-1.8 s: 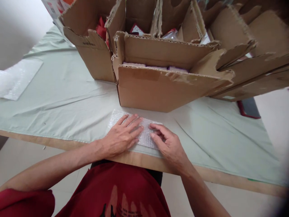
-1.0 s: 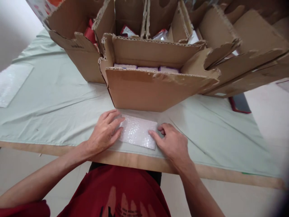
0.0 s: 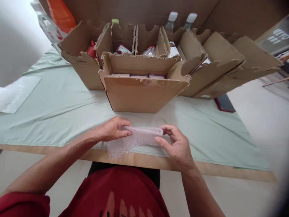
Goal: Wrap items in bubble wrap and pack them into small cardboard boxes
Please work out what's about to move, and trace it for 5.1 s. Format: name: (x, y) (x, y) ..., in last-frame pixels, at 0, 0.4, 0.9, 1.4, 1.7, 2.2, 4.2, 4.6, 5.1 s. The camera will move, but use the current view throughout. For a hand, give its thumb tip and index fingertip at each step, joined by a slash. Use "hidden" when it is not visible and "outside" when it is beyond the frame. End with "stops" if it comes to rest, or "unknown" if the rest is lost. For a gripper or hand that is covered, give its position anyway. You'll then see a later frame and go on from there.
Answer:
folded bubble wrap sheet: (135, 138) (134, 137) (134, 136) (137, 135) (136, 140) (132, 72) (134, 102) (138, 70) (28, 99)
small cardboard box with purple cartons: (141, 86) (141, 86) (141, 86) (141, 86) (141, 86) (141, 86) (135, 111) (142, 83) (41, 108)
left hand: (131, 133)/(130, 133) (133, 134)/(131, 132) (129, 131)/(125, 135) (130, 133)/(123, 136) (125, 134)/(124, 133) (114, 32)/(110, 51) (113, 119)/(107, 111) (108, 102)/(96, 81) (42, 130)/(6, 124)
right hand: (156, 135)/(158, 130) (151, 127)/(150, 127) (151, 122)/(150, 121) (152, 123)/(151, 123) (154, 126)/(152, 125) (164, 57)/(169, 57) (161, 115)/(168, 98) (161, 94)/(166, 85) (67, 88)/(66, 70)

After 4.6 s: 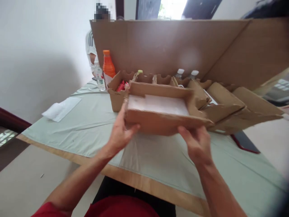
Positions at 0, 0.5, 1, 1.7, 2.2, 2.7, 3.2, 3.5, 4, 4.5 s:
folded bubble wrap sheet: (158, 105) (80, 114) (98, 88) (106, 81) stops
small cardboard box with purple cartons: (160, 115) (81, 120) (97, 94) (104, 89) stops
rolled bubble wrap piece: (52, 110) (52, 110) (52, 110) (52, 110) (53, 105) (51, 103) (52, 105) (54, 103) (64, 103) (62, 104)
flat bubble wrap strip: (66, 108) (66, 108) (66, 108) (66, 108) (73, 104) (71, 106) (75, 113) (75, 115) (75, 115) (77, 110)
left hand: (137, 125)/(129, 109) (82, 137)/(63, 129) (104, 110)/(90, 100) (100, 113)/(100, 107) (71, 109)/(69, 108) (64, 107)/(67, 107) (62, 116)/(62, 116) (57, 107)/(54, 104) (64, 105)/(60, 102) (77, 112)/(74, 109)
right hand: (176, 125)/(179, 119) (105, 110)/(106, 98) (109, 124)/(105, 119) (109, 122)/(105, 123) stops

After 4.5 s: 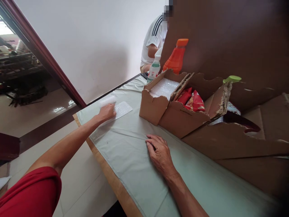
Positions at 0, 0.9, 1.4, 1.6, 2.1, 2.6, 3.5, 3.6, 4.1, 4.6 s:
flat bubble wrap strip: (118, 110) (109, 113) hidden hidden hidden hidden hidden hidden hidden hidden
left hand: (117, 112)/(116, 108) (126, 128)/(130, 119) (146, 155)/(159, 143) (219, 210)/(227, 190) outside outside (219, 205)/(209, 187) (219, 205)/(209, 184) (218, 204)/(206, 185) (212, 202)/(207, 185)
right hand: (148, 142)/(144, 142) (148, 143)/(143, 143) (146, 212)/(139, 201) outside unknown

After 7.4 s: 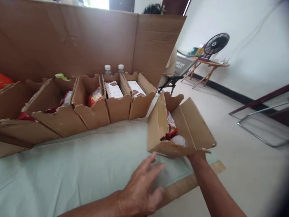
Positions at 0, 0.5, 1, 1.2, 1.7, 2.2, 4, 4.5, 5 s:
small cardboard box with red snack packet: hidden (177, 128) (177, 128) (177, 128) (175, 118) (164, 98) (142, 97) stops
short bubble wrap sheet: (178, 140) (178, 141) (138, 161) (120, 170) (97, 160) (96, 153) (104, 161) stops
left hand: (157, 191)/(160, 161) (132, 172)/(139, 164) (128, 195)/(130, 148) (119, 172)/(121, 171) (100, 157)/(93, 141) (104, 155)/(94, 141) (72, 159)/(76, 149) (96, 169)/(103, 163) (95, 167)/(102, 161)

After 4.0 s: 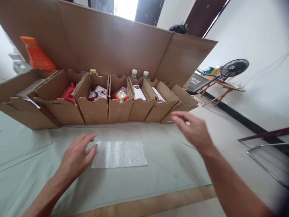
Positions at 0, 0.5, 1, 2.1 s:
long bubble wrap sheet: hidden hidden (165, 100) (108, 144)
left hand: (98, 146)/(100, 138) (113, 160)/(120, 157) (113, 159)/(120, 155) (61, 152)/(68, 126)
right hand: (170, 117)/(167, 116) (157, 107)/(153, 109) (173, 91)/(172, 97) (118, 141)/(115, 143)

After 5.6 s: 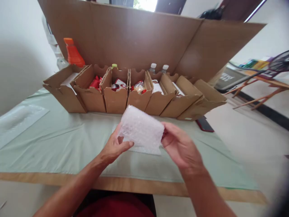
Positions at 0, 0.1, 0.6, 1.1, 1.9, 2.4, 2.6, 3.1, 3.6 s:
long bubble wrap sheet: (141, 128) (132, 136) (136, 147) (159, 141) (141, 148) (140, 150) stops
curled bubble wrap piece: hidden hidden hidden hidden hidden hidden hidden (140, 81) (139, 142)
left hand: (135, 142)/(132, 124) (131, 143)/(131, 128) (126, 146)/(121, 130) (121, 148)/(121, 152) (132, 154)/(137, 141) (137, 160)/(138, 143) (137, 158)/(138, 142) (136, 160)/(139, 140) (145, 154)/(134, 126)
right hand: (162, 124)/(156, 126) (151, 136)/(144, 140) (147, 147)/(147, 140) (177, 124)/(176, 127) (155, 149)/(151, 139) (143, 91)/(138, 92) (136, 91)/(136, 91) (147, 81)/(151, 85) (144, 140)/(155, 143)

